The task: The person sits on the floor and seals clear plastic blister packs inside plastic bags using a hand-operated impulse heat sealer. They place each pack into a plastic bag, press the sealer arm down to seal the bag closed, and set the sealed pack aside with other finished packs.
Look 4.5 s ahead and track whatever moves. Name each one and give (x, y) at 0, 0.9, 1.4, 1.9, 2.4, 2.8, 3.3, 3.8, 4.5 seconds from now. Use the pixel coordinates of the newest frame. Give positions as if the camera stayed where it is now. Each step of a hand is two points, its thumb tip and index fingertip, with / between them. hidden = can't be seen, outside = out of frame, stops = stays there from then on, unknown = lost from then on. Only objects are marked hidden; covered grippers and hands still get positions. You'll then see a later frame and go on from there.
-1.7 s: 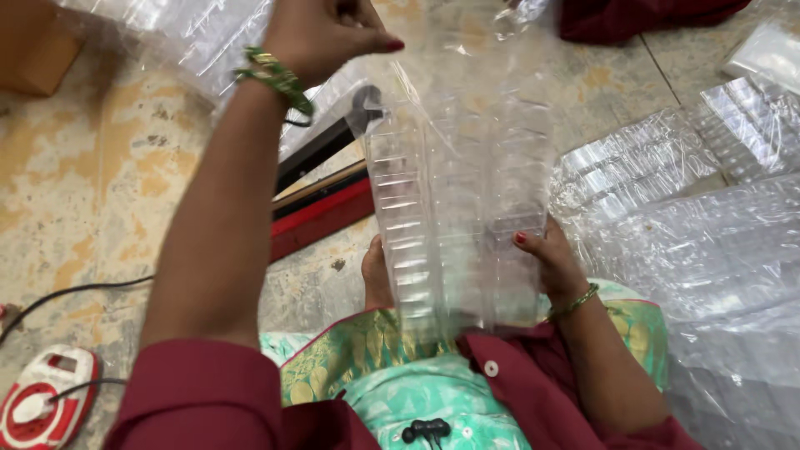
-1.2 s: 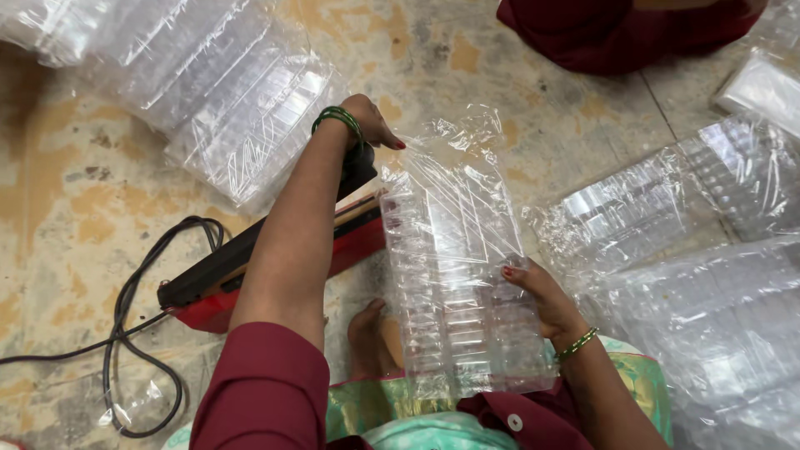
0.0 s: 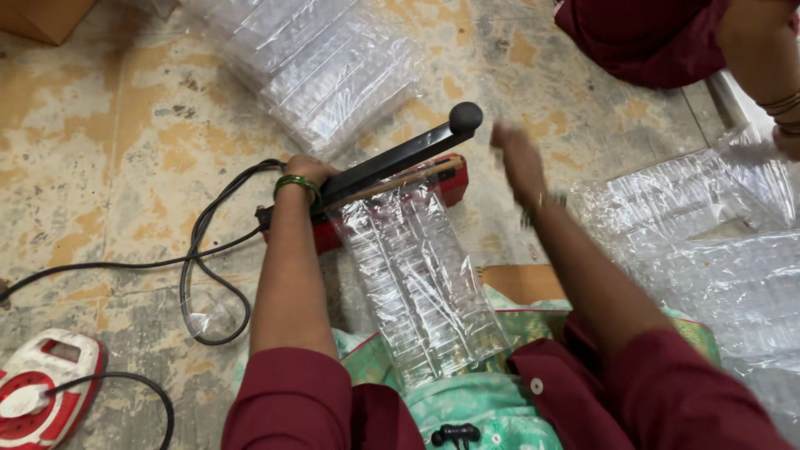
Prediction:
clear blister pack in plastic bag: (416, 278) (422, 285) (418, 285) (418, 284) (422, 275) (412, 273) (430, 241) (340, 71) (344, 78)
left hand: (344, 172)/(332, 173) (350, 186)/(335, 190) (347, 187)/(332, 192) (344, 184)/(333, 187) (343, 177)/(313, 157) (389, 275)/(369, 263) (344, 243)/(341, 210) (361, 251)/(371, 231) (344, 258)/(365, 241)
right hand: (496, 136)/(487, 141) (451, 137)/(449, 149) (448, 137)/(446, 148) (447, 133)/(446, 143) (440, 110)/(448, 124) (455, 140)/(478, 125) (483, 254)/(464, 231) (379, 14)/(380, 31) (497, 175)/(497, 159)

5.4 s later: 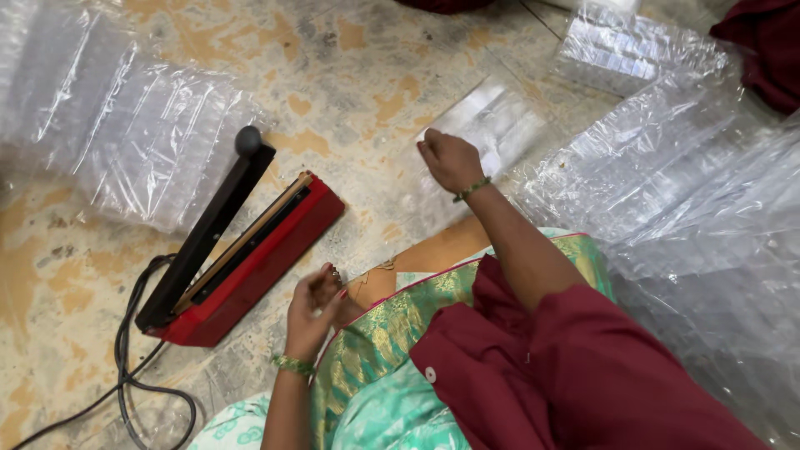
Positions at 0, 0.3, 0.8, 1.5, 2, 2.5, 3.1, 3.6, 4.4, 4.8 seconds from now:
clear blister pack in plastic bag: (485, 135) (381, 267) (369, 328) (382, 316) (347, 281) (355, 267) (353, 224) (395, 184) (325, 294) (325, 302)
left hand: (340, 297)/(326, 274) (396, 261)/(324, 223) (342, 261)/(335, 258) (327, 244)/(345, 230) (299, 261)/(273, 244) (278, 231)/(273, 228) (181, 145)/(164, 145) (258, 76)/(253, 75) (215, 233)/(202, 237) (213, 234)/(203, 243)
right hand: (420, 144)/(430, 148) (383, 207)/(403, 204) (399, 312)/(386, 274) (464, 306)/(465, 279) (447, 220)/(463, 215) (422, 287)/(412, 207) (399, 257)/(392, 241) (470, 210)/(454, 183) (387, 279)/(374, 272) (383, 285)/(389, 278)

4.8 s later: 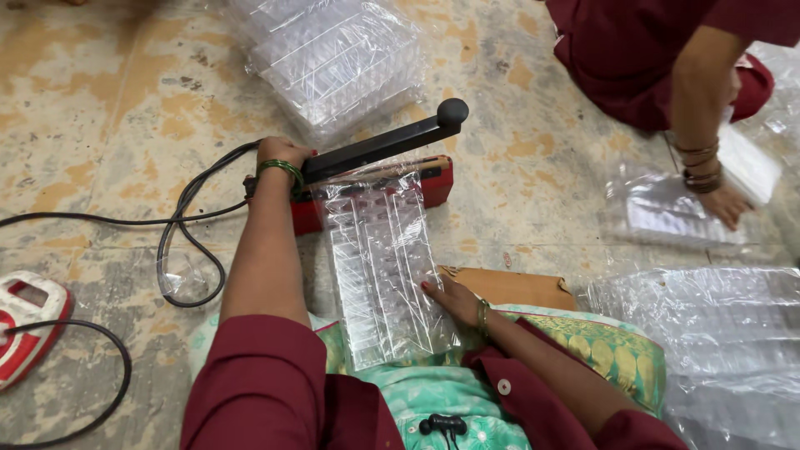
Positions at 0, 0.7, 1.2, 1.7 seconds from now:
clear blister pack in plastic bag: (385, 269) (398, 272) (395, 285) (391, 284)
left hand: (317, 153)/(303, 154) (322, 158)/(315, 160) (322, 170)/(315, 174) (319, 170)/(312, 174)
right hand: (426, 287)/(428, 285) (440, 98)/(457, 122) (449, 139)/(453, 153) (442, 137)/(450, 154)

